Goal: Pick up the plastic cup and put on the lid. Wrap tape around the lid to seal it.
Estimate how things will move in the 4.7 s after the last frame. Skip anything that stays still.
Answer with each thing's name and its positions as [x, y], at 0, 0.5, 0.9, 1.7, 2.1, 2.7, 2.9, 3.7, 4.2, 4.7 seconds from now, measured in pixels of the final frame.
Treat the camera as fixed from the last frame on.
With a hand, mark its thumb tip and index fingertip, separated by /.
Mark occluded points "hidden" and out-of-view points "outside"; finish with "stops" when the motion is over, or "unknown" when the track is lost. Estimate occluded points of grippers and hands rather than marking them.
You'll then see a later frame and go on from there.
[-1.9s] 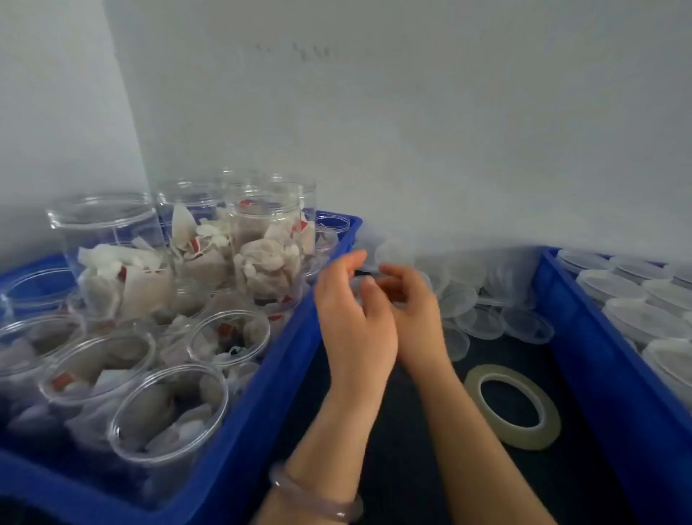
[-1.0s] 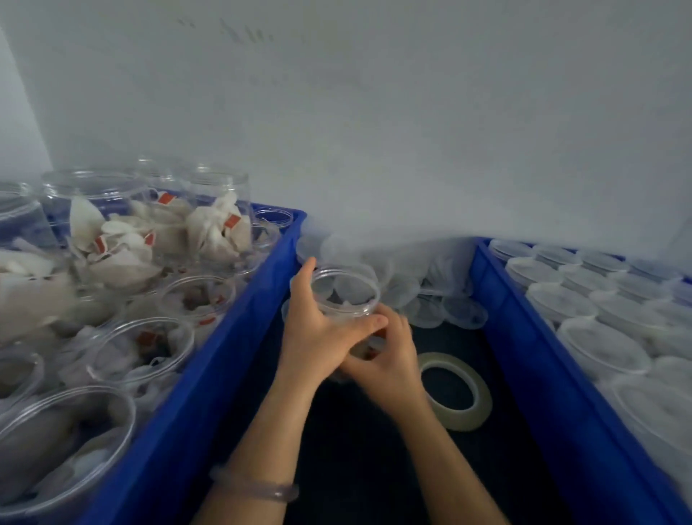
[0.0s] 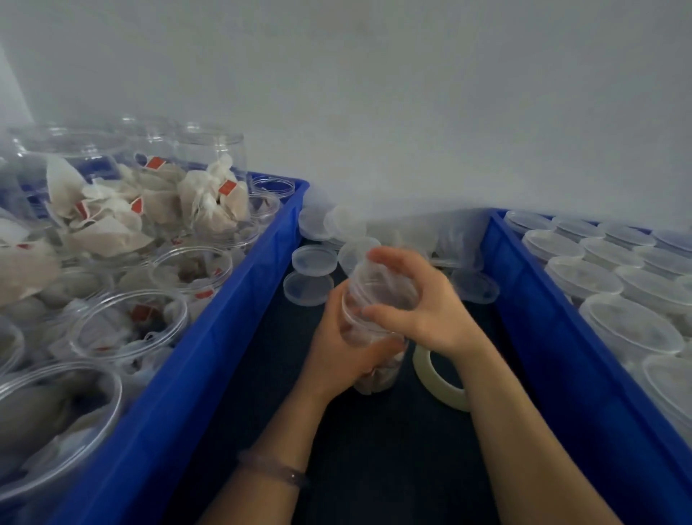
clear plastic cup of tea bags with white label: [376, 344] [376, 349] [375, 352] [373, 353] [372, 351] [358, 327] [359, 321] stops
translucent round plastic lid: [384, 286] [375, 302] [372, 301] [371, 310] [371, 305] [358, 289] stops
roll of clear tape: [452, 375] [452, 375] [452, 375] [452, 375] [452, 375] [459, 367] [452, 363] [434, 372] [440, 367] [457, 335]
left hand: [406, 341]/[369, 276] [406, 344]/[374, 295] [399, 343]/[376, 293] [394, 361]/[371, 297] [411, 353]/[373, 293] [398, 342]/[307, 262] [390, 342]/[363, 316] [401, 371]/[401, 366] [413, 384]/[399, 381] [390, 337]/[363, 313]
right hand: [359, 315]/[369, 247] [349, 334]/[340, 289] [338, 325]/[337, 272] [346, 336]/[367, 287] [336, 314]/[368, 267] [419, 384]/[437, 356] [423, 382]/[422, 375] [393, 401]/[400, 374] [401, 391]/[407, 357] [419, 346]/[416, 347]

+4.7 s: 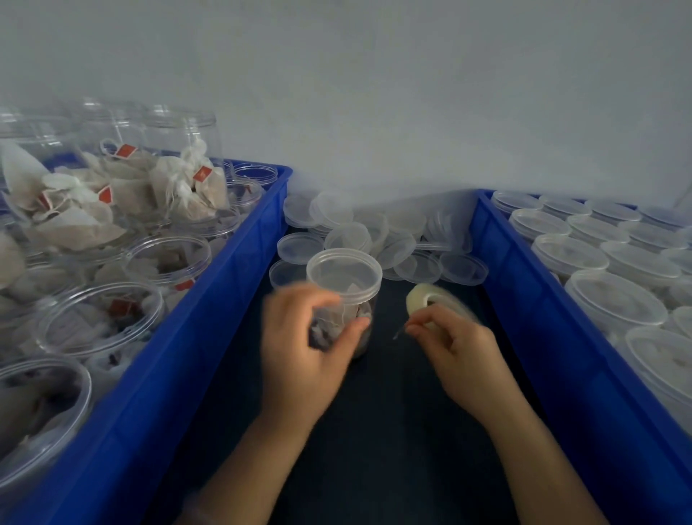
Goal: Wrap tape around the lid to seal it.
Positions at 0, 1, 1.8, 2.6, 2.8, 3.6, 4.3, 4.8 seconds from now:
clear plastic cup of tea bags with white label: [343, 307] [346, 314] [351, 350] [340, 347] [338, 349] [350, 340] [345, 357] [336, 338]
translucent round plastic lid: [344, 273] [344, 274] [354, 289] [345, 287] [343, 289] [349, 285] [351, 304] [335, 286]
roll of clear tape: [441, 316] [412, 297] [421, 310] [428, 317] [429, 314] [424, 323] [422, 323] [423, 331]
left hand: [374, 322]/[346, 298] [380, 303]/[338, 266] [363, 316]/[346, 268] [364, 296]/[338, 262] [354, 299]/[341, 266] [385, 313]/[329, 256] [371, 340]/[348, 278] [355, 315]/[327, 260]
right hand: [405, 330]/[402, 331] [366, 301]/[379, 299] [381, 311]/[373, 279] [390, 314]/[383, 285] [394, 312]/[388, 286] [359, 326]/[357, 300] [381, 339]/[372, 274] [369, 313]/[355, 284]

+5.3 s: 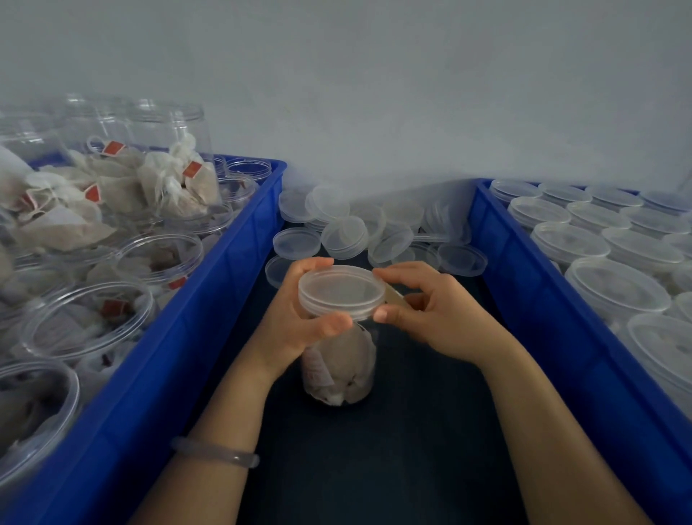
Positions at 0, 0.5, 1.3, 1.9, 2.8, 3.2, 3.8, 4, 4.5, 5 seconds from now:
clear plastic cup of tea bags with white label: [339, 342] [334, 337] [330, 336] [331, 337] [330, 342] [345, 326] [336, 309] [339, 310] [339, 308] [346, 313]
translucent round plastic lid: [342, 291] [341, 286] [337, 290] [337, 288] [341, 286] [348, 278] [337, 266] [339, 273] [337, 270] [345, 276]
roll of clear tape: [409, 310] [407, 317] [420, 313] [410, 305] [405, 304] [423, 326] [457, 347] [431, 342] stops
left hand: [365, 329]/[341, 267] [384, 320]/[381, 275] [378, 344]/[387, 275] [383, 334]/[384, 251] [376, 306]/[388, 271] [382, 278]/[386, 244] [378, 269]/[379, 244] [393, 192]/[373, 179] [295, 256]/[331, 257] [294, 263]/[335, 265]
right hand: [369, 313]/[358, 268] [377, 337]/[369, 271] [382, 317]/[372, 273] [371, 315]/[365, 275] [378, 309]/[376, 281] [402, 321]/[400, 309] [388, 339]/[411, 315] [375, 339]/[391, 332] [368, 279]/[363, 255] [392, 259]/[362, 259]

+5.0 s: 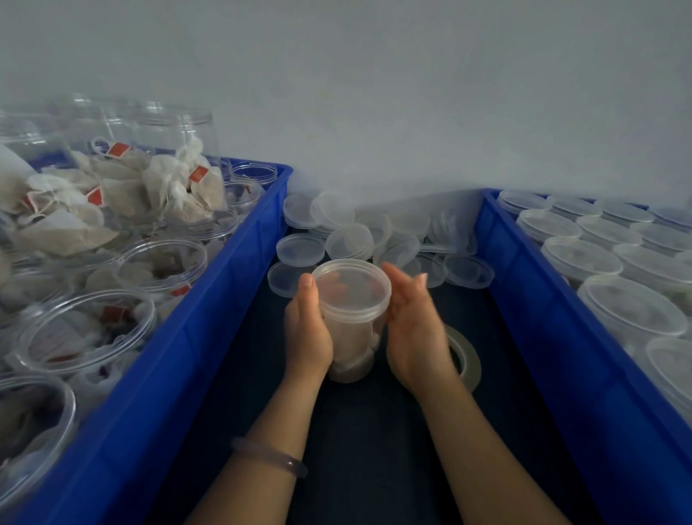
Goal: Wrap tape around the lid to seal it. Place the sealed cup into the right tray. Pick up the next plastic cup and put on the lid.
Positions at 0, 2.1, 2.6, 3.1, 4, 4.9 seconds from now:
clear plastic cup of tea bags with white label: [351, 325] [538, 165] stops
translucent round plastic lid: [351, 287] [551, 129] stops
clear plastic cup of tea bags with red tag: [184, 168] [184, 168] [200, 160] [345, 319] [359, 349] [365, 352]
translucent round plastic lid: hidden hidden hidden hidden [347, 298] [361, 304]
left hand: [301, 273]/[341, 276] [239, 108]/[213, 87] [155, 120]/[129, 135] [303, 274]/[332, 271] [344, 302]/[357, 308] [331, 301]/[353, 318]
right hand: [401, 272]/[370, 270] [243, 123]/[243, 101] [196, 160]/[243, 131] [355, 361]/[361, 299] [332, 333]/[312, 257] [328, 324]/[340, 266]

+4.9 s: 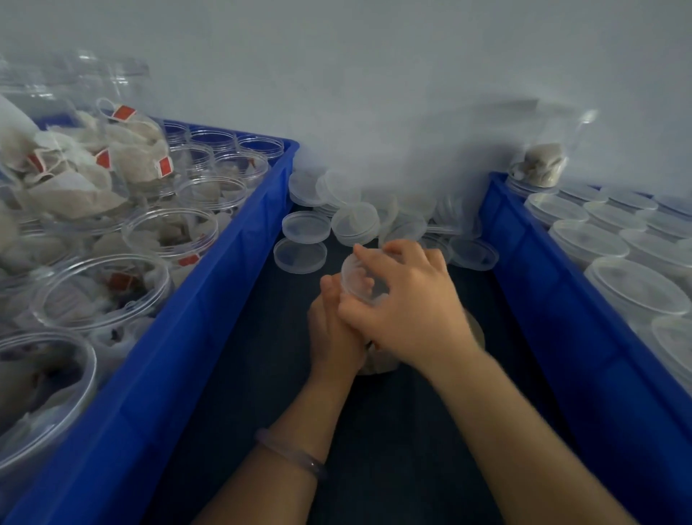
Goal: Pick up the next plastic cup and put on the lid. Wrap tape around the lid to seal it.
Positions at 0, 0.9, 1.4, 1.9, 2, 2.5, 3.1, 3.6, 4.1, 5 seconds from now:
roll of clear tape: [446, 339] [446, 339] [446, 339] [446, 339] [446, 339] [446, 339] [446, 339] [446, 339] [446, 339] [414, 327]
clear plastic cup of tea bags with red tag: [373, 325] [372, 329] [372, 329] [378, 329] [382, 326] [380, 325] [372, 341] [370, 316] [339, 287] [363, 269]
translucent round plastic lid: [373, 276] [373, 281] [376, 280] [385, 281] [387, 277] [385, 276] [384, 288] [380, 275] [337, 249] [366, 234]
left hand: [341, 274]/[364, 290] [360, 293]/[365, 291] [362, 295]/[360, 300] [402, 352]/[392, 272] [410, 342]/[384, 272] [412, 346]/[388, 283] [384, 365]/[384, 289] [397, 343]/[375, 271] [381, 303]/[330, 249] [396, 346]/[383, 296]
right hand: [341, 294]/[352, 239] [331, 300]/[363, 241] [332, 287]/[344, 236] [364, 316]/[357, 251] [362, 311]/[362, 247] [339, 288]/[347, 242] [369, 328]/[342, 251] [343, 290]/[384, 261] [389, 257]/[399, 255] [392, 367]/[388, 325]

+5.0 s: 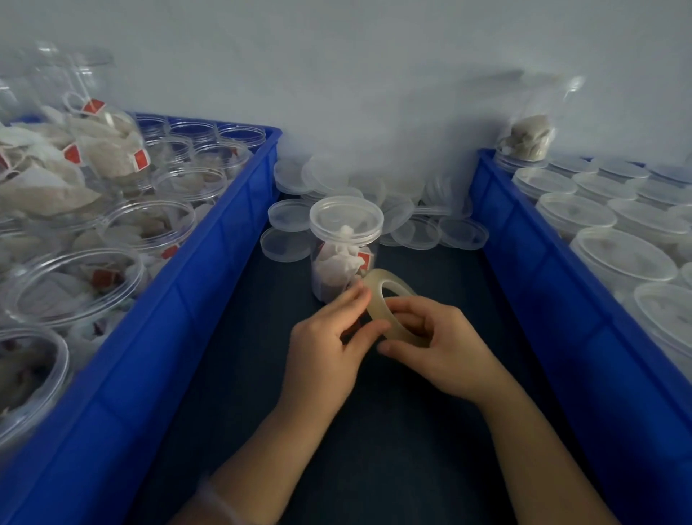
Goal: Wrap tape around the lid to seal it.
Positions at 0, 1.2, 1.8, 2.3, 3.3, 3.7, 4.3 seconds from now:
roll of clear tape: [400, 308] [426, 299] [408, 232] [402, 240] [435, 278] [446, 279] [441, 281]
clear plastic cup of tea bags with red tag: [345, 254] [345, 254] [345, 253] [346, 255] [344, 284] [349, 297] [345, 299]
translucent round plastic lid: [346, 219] [346, 219] [346, 221] [345, 221] [347, 232] [355, 240] [351, 244]
left hand: [382, 328]/[366, 279] [363, 304]/[371, 310] [382, 266]/[347, 218] [375, 267]/[344, 215] [351, 251]/[341, 232] [345, 247]/[345, 234] [319, 224]/[335, 224]
right hand: [378, 348]/[371, 307] [390, 316]/[382, 308] [369, 247]/[370, 255] [373, 244]/[374, 258] [380, 257]/[381, 244] [396, 246]/[387, 239] [374, 255]/[366, 231]

